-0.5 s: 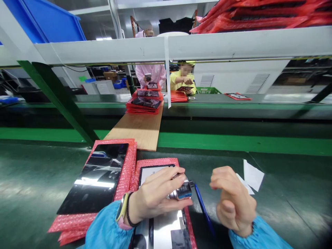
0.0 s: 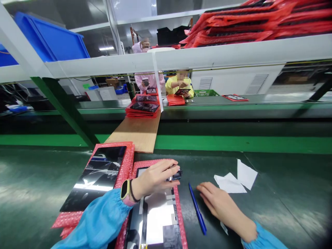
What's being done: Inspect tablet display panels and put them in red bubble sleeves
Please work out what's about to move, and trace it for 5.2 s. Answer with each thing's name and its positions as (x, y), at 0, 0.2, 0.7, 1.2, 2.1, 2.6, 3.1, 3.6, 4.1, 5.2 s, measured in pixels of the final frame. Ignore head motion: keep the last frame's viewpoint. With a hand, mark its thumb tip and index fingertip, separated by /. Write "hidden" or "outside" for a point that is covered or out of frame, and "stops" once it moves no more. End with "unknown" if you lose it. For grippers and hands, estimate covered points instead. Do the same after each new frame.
small shiny metal container: (175, 175) (181, 173) (194, 169) (190, 168) (190, 168) (190, 168) (190, 168) (190, 168) hidden hidden
blue pen: (197, 209) (197, 209) (211, 219) (197, 203) (189, 212) (190, 209) (189, 208) (207, 191) (210, 182) (202, 188)
tablet display panel with silver back and flex cable: (155, 211) (155, 211) (155, 211) (155, 211) (155, 211) (155, 211) (153, 204) (153, 191) (158, 178) (152, 160)
left hand: (177, 182)/(181, 170) (184, 181)/(188, 170) (197, 175)/(204, 155) (136, 189)/(135, 185) (132, 196)/(134, 187) (138, 185)/(134, 189) (146, 189)/(141, 183) (138, 181)/(135, 168) (142, 166)/(139, 154) (136, 150)/(133, 138)
right hand: (205, 192)/(196, 189) (203, 201)/(191, 198) (205, 206)/(201, 211) (188, 192)/(176, 203) (164, 210)/(176, 220) (171, 202)/(179, 215) (173, 203)/(175, 212) (187, 174)/(180, 174) (179, 177)/(186, 178) (171, 182)/(173, 169)

